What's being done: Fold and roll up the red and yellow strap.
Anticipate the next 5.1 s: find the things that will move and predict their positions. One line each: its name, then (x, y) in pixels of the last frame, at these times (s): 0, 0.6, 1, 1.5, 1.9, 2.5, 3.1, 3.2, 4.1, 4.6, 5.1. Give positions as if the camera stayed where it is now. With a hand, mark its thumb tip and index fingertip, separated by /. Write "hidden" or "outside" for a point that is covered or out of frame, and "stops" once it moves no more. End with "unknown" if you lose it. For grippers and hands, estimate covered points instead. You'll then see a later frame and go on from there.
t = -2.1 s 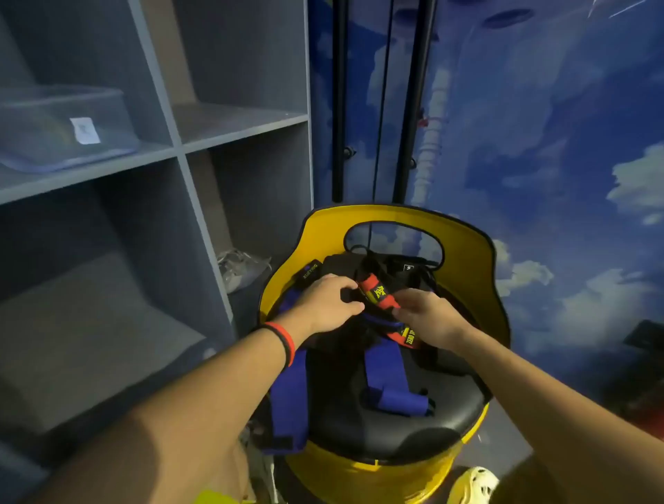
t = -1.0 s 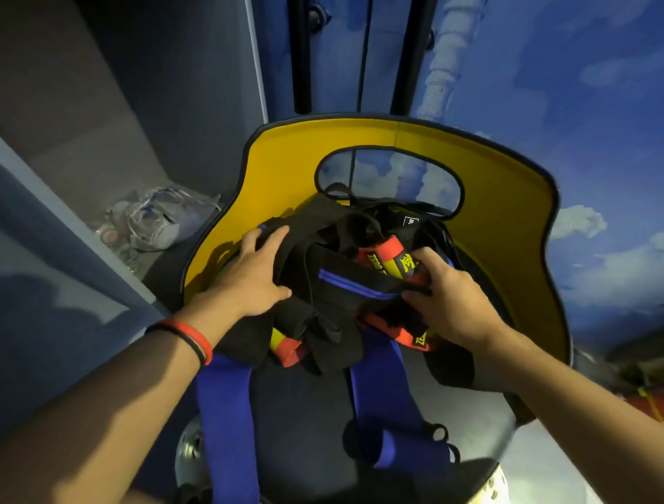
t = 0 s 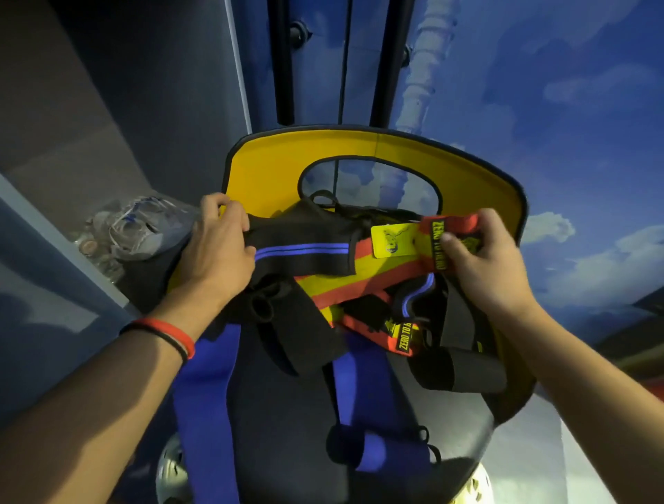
red and yellow strap: (410, 253) (401, 316) (445, 244) (500, 305) stops
red and yellow strap: (379, 327) (379, 327) (379, 327) (368, 314) (339, 310) (357, 245) (353, 191) (395, 204) (448, 287) stops
pile of black and blue straps: (311, 291) (344, 302) (318, 282) (320, 290) (313, 285) (313, 313) (313, 313) (313, 313) (320, 275) (316, 271) (297, 266)
left hand: (251, 247)/(248, 226) (290, 315)/(329, 257) (265, 239)/(257, 236) (257, 265)/(287, 246) (275, 281)/(296, 244) (353, 306)/(348, 247) (342, 221)/(349, 201) (363, 237)/(374, 213) (343, 363)/(350, 323) (301, 359)/(321, 303) (306, 311)/(307, 286)
right hand: (442, 234)/(458, 233) (377, 309)/(386, 282) (474, 249)/(476, 232) (386, 300)/(388, 276) (343, 326)/(362, 279) (390, 221)/(401, 217) (432, 212)/(388, 267) (434, 202)/(378, 252) (383, 298)/(373, 275) (347, 349)/(374, 289) (314, 327)/(319, 292)

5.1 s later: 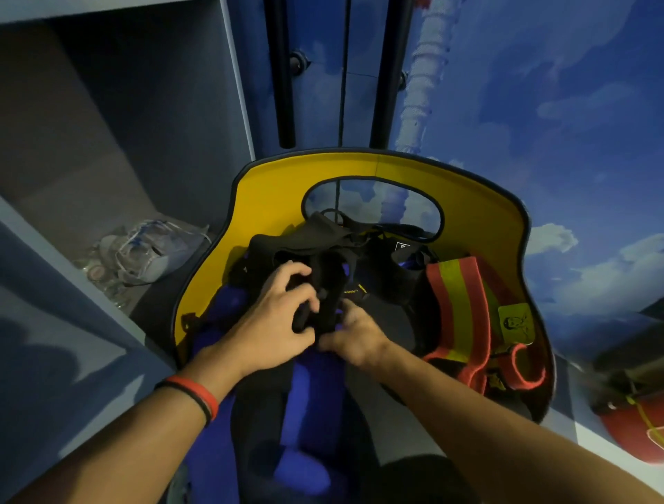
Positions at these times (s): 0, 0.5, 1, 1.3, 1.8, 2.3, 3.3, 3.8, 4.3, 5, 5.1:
red and yellow strap: (459, 317) (459, 317) (459, 317) (459, 317) (390, 298) (435, 378) (419, 391) stops
pile of black and blue straps: (306, 291) (301, 293) (272, 280) (291, 273) (314, 279) (324, 285) (311, 281) (300, 276) (316, 283) (291, 292) (287, 293)
left hand: (315, 334)/(315, 309) (315, 414)/(330, 346) (309, 359)/(319, 306) (299, 322)/(304, 315) (304, 359)/(329, 274) (308, 349)/(324, 268) (348, 287)/(325, 244) (252, 224)/(242, 222) (287, 292)/(325, 252) (247, 308)/(261, 280) (236, 306)/(262, 276)
right hand: (323, 349)/(326, 313) (388, 306)/(382, 282) (287, 264)/(296, 274) (316, 272)/(309, 252) (383, 369)/(371, 333) (388, 329)/(406, 323) (390, 226)/(359, 229) (362, 332)/(360, 280) (347, 357)/(354, 330) (332, 346)/(327, 287) (331, 357)/(324, 289)

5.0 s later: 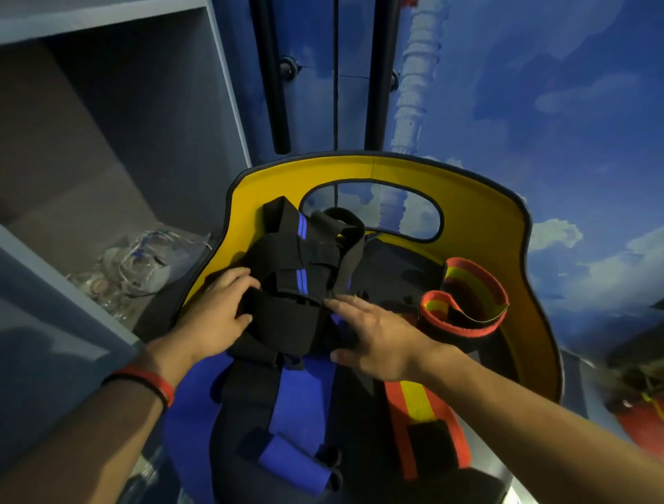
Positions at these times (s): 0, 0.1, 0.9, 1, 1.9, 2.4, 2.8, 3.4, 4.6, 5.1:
red and yellow strap: (466, 300) (466, 300) (466, 300) (466, 300) (486, 301) (488, 302) (495, 350) stops
red and yellow strap: (420, 405) (420, 405) (420, 405) (420, 405) (440, 407) (410, 345) (421, 355) (350, 288) (403, 309) (400, 310)
left hand: (246, 317)/(260, 288) (235, 316)/(260, 284) (306, 404)/(337, 351) (301, 400)/(332, 352) (441, 409)/(417, 360) (379, 303)/(378, 283) (389, 329)/(413, 263) (306, 253)/(287, 193) (370, 300)/(391, 301) (376, 280)/(378, 279)
right hand: (332, 353)/(325, 294) (332, 365)/(322, 296) (404, 416)/(384, 352) (413, 418)/(392, 353) (434, 340)/(437, 336) (428, 358)/(428, 355) (419, 287)/(407, 277) (402, 384)/(383, 364) (410, 326)/(396, 275) (402, 279)/(421, 261)

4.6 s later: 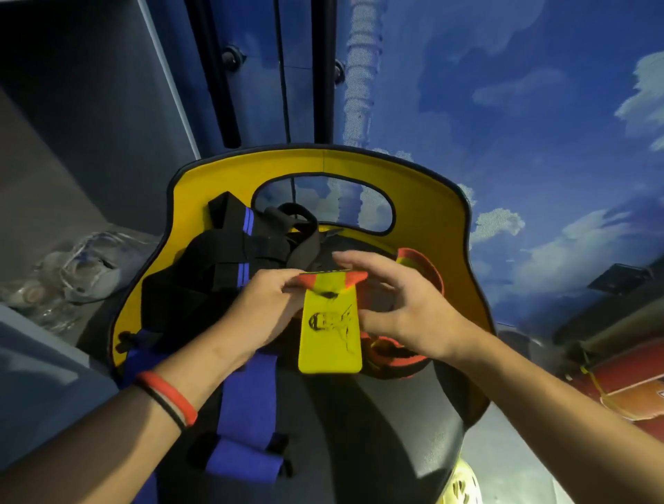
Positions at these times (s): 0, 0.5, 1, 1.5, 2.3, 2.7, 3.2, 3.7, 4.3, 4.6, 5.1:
red and yellow strap: (405, 327) (405, 327) (405, 327) (405, 327) (413, 294) (362, 284) (336, 276) (336, 286) (327, 282) (334, 276) (351, 274)
red and yellow strap: (332, 301) (331, 304) (336, 284) (299, 264) (319, 340) (319, 348) (317, 353) (313, 359) (322, 367) (317, 366) (316, 363)
left hand: (314, 294)/(332, 294) (318, 274)/(321, 273) (315, 257)/(315, 229) (283, 234)/(277, 216) (307, 266)/(305, 251) (301, 276)/(298, 261) (303, 277)/(302, 264) (311, 274)/(315, 258) (297, 241)/(317, 239) (247, 205)/(316, 237) (257, 213)/(326, 249)
right hand: (350, 318)/(336, 267) (342, 272)/(360, 253) (349, 259)/(333, 250) (312, 325)/(321, 325) (372, 360)/(380, 332) (368, 284)/(367, 261) (357, 280)/(347, 241) (347, 280)/(341, 241) (337, 276)/(336, 229) (346, 276)/(345, 227) (356, 278)/(352, 220)

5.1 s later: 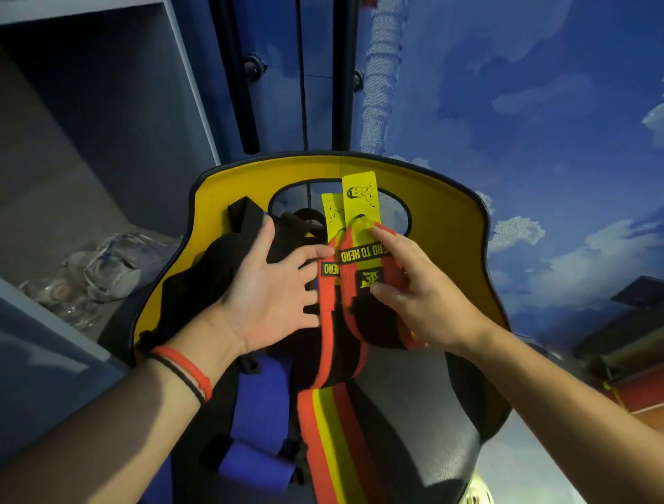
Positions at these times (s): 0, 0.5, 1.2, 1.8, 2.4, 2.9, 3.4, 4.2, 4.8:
red and yellow strap: (371, 281) (365, 303) (366, 311) (334, 287) (322, 281) (323, 293) (334, 274) (375, 435) (386, 442)
red and yellow strap: (332, 369) (343, 412) (341, 415) (335, 390) (329, 385) (348, 450) (341, 376) (359, 320) (345, 330)
left hand: (277, 219)/(343, 255) (279, 218)/(336, 257) (288, 222)/(361, 259) (240, 198)/(320, 223) (224, 196)/(287, 207) (214, 193)/(280, 207) (274, 214)/(334, 229) (329, 252)/(334, 240) (324, 253)/(312, 254)
right hand: (373, 285)/(370, 226) (362, 293)/(363, 230) (357, 291)/(371, 235) (357, 312)/(364, 303) (351, 287)/(354, 303) (350, 312)/(342, 307) (355, 299)/(367, 250) (385, 252)/(375, 241) (371, 274)/(364, 297)

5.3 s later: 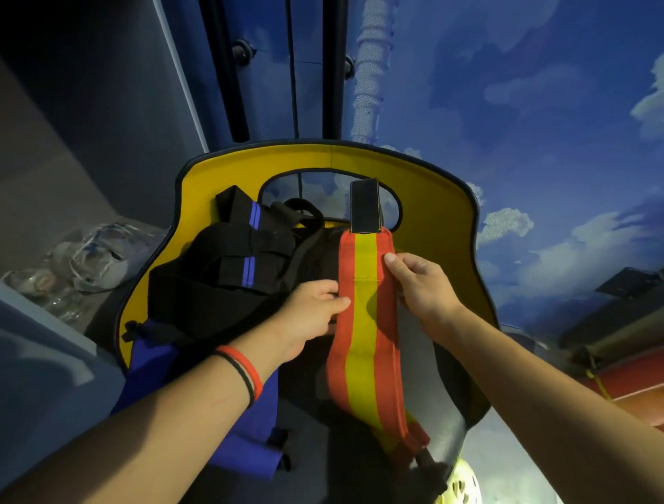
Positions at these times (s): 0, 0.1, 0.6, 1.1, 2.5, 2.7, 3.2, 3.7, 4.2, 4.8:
red and yellow strap: (410, 436) (421, 429) (432, 390) (429, 385) hidden hidden hidden hidden hidden hidden
red and yellow strap: (365, 322) (368, 317) (375, 331) (369, 330) (360, 333) (361, 333) (362, 337) (363, 340) (362, 357) (362, 358)
left hand: (348, 298)/(358, 292) (347, 296)/(352, 288) (358, 304)/(355, 298) (361, 315)/(363, 315) (341, 356)/(355, 315) (338, 362)/(356, 319) (344, 375)/(358, 339) (351, 399)/(356, 349) (329, 457)/(349, 401) (347, 458)/(356, 413)
right hand: (389, 253)/(376, 269) (386, 261)/(378, 272) (384, 311)/(384, 310) (378, 298)/(375, 315) (384, 381)/(372, 323) (386, 387)/(371, 325) (371, 419)/(362, 376) (374, 447)/(373, 400) (366, 482)/(368, 419) (363, 491)/(350, 445)

